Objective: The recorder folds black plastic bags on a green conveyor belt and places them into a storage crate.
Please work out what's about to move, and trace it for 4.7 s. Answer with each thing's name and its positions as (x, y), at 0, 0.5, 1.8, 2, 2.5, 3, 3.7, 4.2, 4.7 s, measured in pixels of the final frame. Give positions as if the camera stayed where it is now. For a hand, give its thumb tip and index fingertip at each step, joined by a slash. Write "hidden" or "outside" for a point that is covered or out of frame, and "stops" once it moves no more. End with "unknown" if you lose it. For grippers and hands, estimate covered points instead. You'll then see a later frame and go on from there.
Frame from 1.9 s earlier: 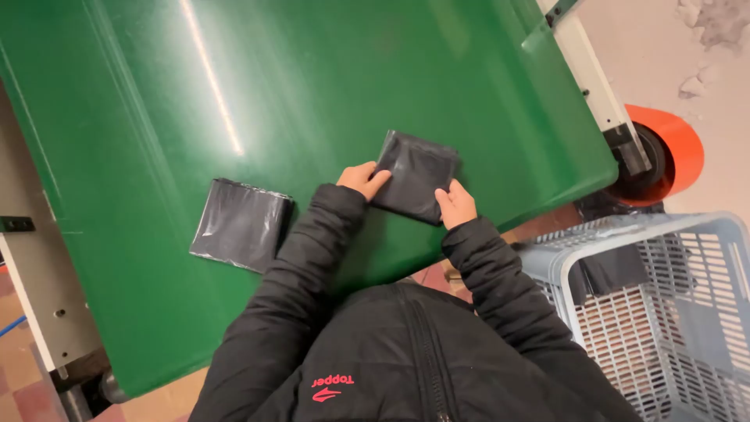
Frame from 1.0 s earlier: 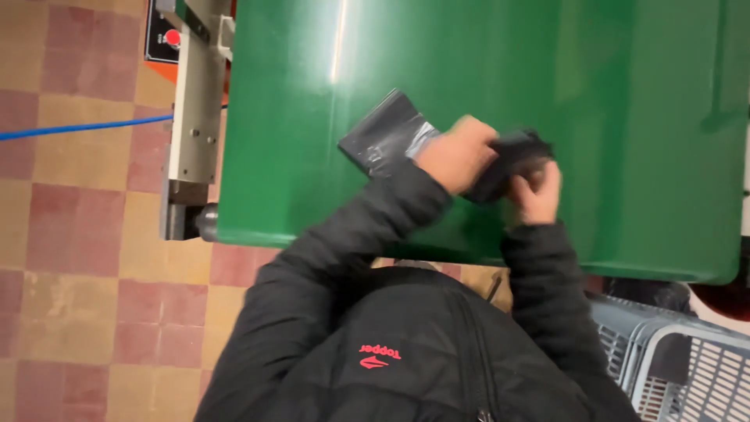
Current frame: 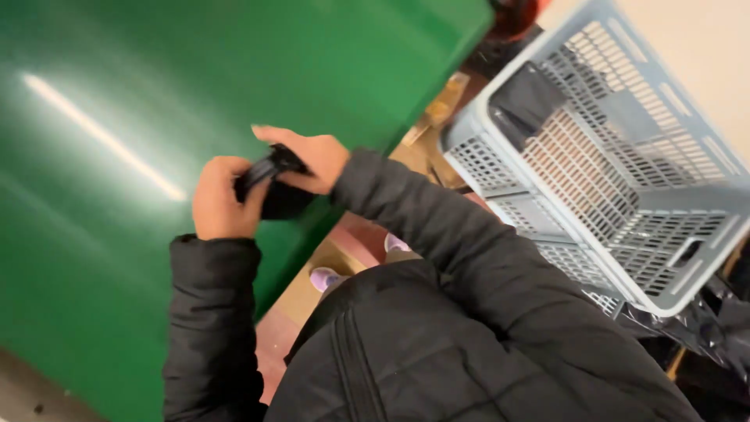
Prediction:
black plastic bag: (279, 182) (552, 97) hidden hidden hidden hidden hidden hidden hidden
black plastic bag: (277, 188) (553, 97) hidden hidden hidden hidden hidden hidden hidden
black plastic bag: hidden hidden (102, 257) (93, 261) (78, 268) (85, 246) (72, 242) (104, 275) (135, 263)
left hand: (265, 179)/(247, 167) (339, 169)/(333, 163) (198, 362)/(171, 357) (174, 355)/(167, 355) (186, 367)/(175, 365) outside/(4, 284) (93, 242)/(45, 232) (30, 350)/(53, 315) (183, 325)/(176, 322)
right hand: (282, 185)/(262, 125) (576, 98)/(586, 89) (273, 293)/(234, 274) (253, 281)/(220, 269) (272, 265)/(246, 266) (41, 158)/(46, 146) (53, 165)/(37, 154) (155, 243)/(137, 249) (193, 303)/(145, 306)

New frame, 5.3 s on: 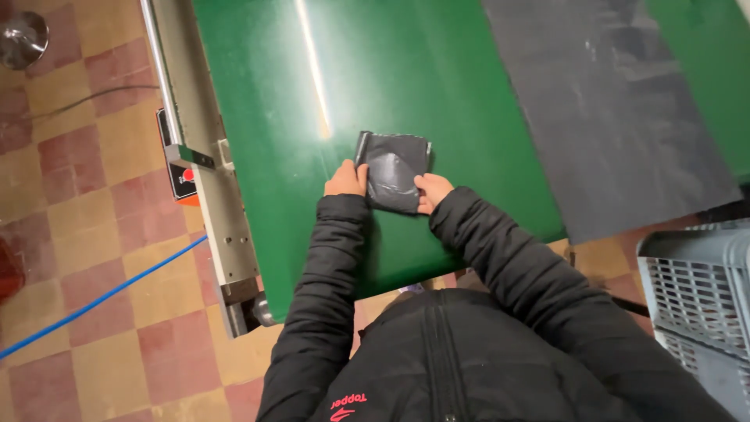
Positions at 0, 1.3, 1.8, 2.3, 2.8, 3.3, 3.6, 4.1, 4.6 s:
black plastic bag: (604, 100) (565, 132) (541, 123) (549, 116) (552, 143) (570, 162) (583, 156) (541, 144) (398, 167)
left hand: (366, 163)/(353, 171) (532, 110)/(532, 102) (491, 59)/(477, 65) (523, 80)/(527, 85) (512, 152)/(488, 117) (566, 161)/(561, 161) (576, 133)/(556, 132) (511, 151)/(501, 138) (370, 160)/(352, 154)
right hand: (419, 182)/(418, 184) (694, 120)/(695, 101) (607, 39)/(627, 6) (612, 49)/(613, 39) (615, 168)/(612, 158) (564, 203)/(558, 190) (611, 172)/(601, 157) (543, 163)/(553, 135) (407, 181)/(422, 155)

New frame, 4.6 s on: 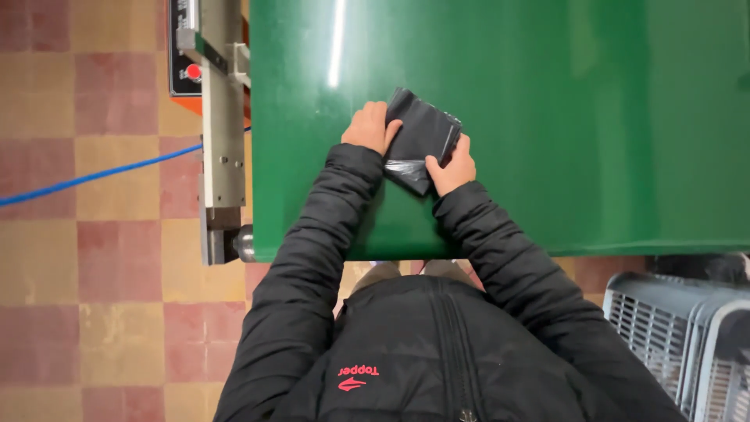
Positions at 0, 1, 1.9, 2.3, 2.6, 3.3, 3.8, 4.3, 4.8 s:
black plastic bag: (412, 150) (749, 355) hidden hidden hidden hidden hidden hidden hidden
black plastic bag: (421, 137) outside (740, 345) stops
black plastic bag: hidden hidden hidden outside outside (378, 113) (389, 130) (385, 116) (384, 99)
left hand: (399, 121)/(383, 108) (738, 331)/outside (527, 225)/(513, 231) (441, 235)/(434, 237) (376, 266)/(364, 224) (352, 252)/(345, 219) (373, 238)/(371, 207) (340, 244)/(342, 233) (320, 49)/(315, 40)
right hand: (429, 154)/(453, 133) outside outside (498, 246)/(515, 218) (409, 252)/(416, 202) (433, 255)/(429, 219) (440, 211)/(437, 200) (469, 250)/(459, 239) (435, 29)/(438, 16)

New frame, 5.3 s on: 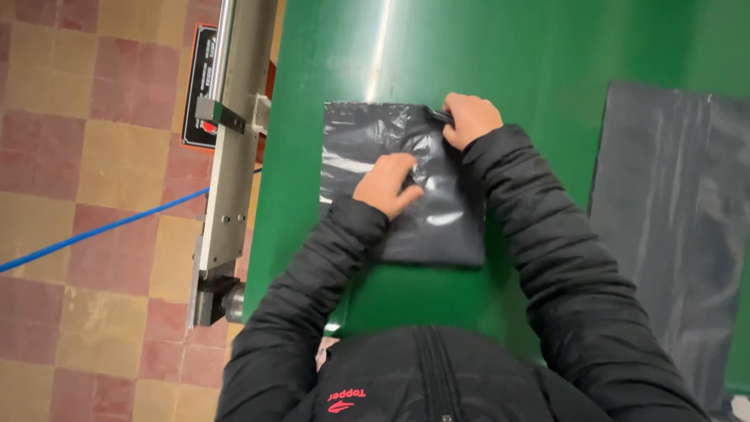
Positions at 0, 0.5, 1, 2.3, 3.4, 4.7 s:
black plastic bag: (404, 185) (398, 242) (433, 275) (415, 244) stops
black plastic bag: (677, 234) (677, 234) (677, 234) (645, 235) (584, 219) (584, 264)
left hand: (417, 184)/(409, 159) (321, 218)/(312, 189) (387, 311)/(387, 299) (607, 371)/(633, 373) (603, 165)/(590, 157) (562, 305)/(564, 294)
right hand: (447, 128)/(449, 115) (437, 270)/(435, 269) (392, 315)/(383, 300) (597, 382)/(608, 364) (731, 207)/outside (584, 334)/(609, 305)

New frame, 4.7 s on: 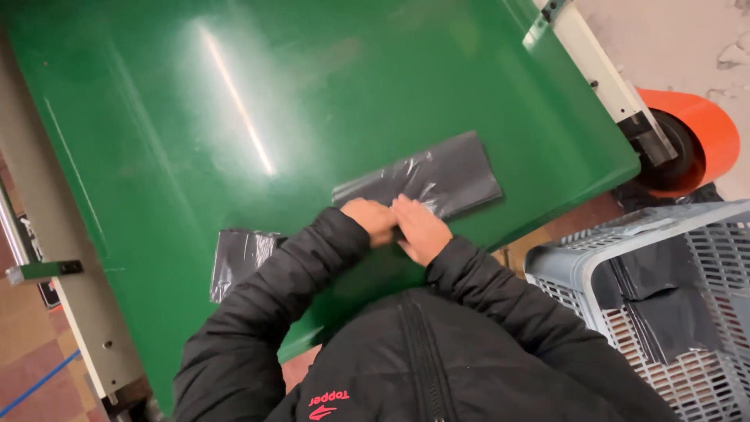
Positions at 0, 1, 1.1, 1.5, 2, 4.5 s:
black plastic bag: (243, 263) (243, 263) (243, 263) (339, 235) (266, 280) hidden
black plastic bag: (422, 184) (362, 219) (296, 246) (321, 246) (268, 295) hidden
left hand: (389, 231)/(388, 222) (349, 228)/(338, 221) (276, 248)/(263, 244) (315, 218)/(297, 208) (251, 272)/(235, 263) outside/(142, 397)
right hand: (404, 242)/(392, 209) (393, 210)/(389, 186) (338, 230)/(336, 208) (351, 246)/(365, 220) (283, 295)/(294, 247) unknown

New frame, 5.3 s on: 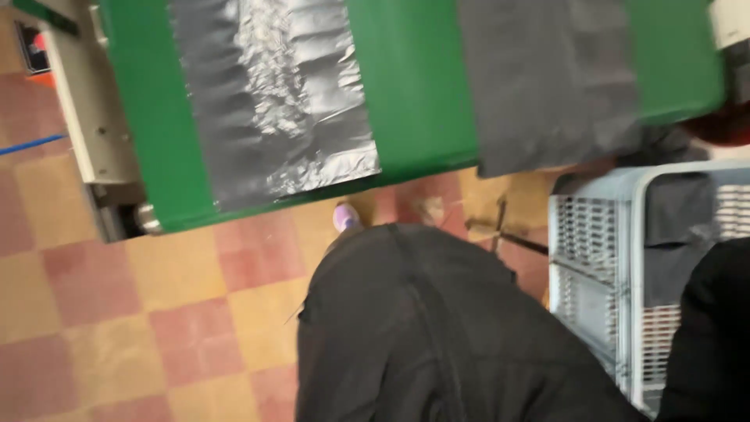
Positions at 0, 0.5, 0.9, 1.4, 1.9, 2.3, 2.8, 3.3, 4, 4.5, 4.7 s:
black plastic bag: (279, 94) (265, 60) (269, 66) (275, 72) (299, 57) (297, 52) (287, 57) (291, 54) (300, 91) (296, 87) (284, 87)

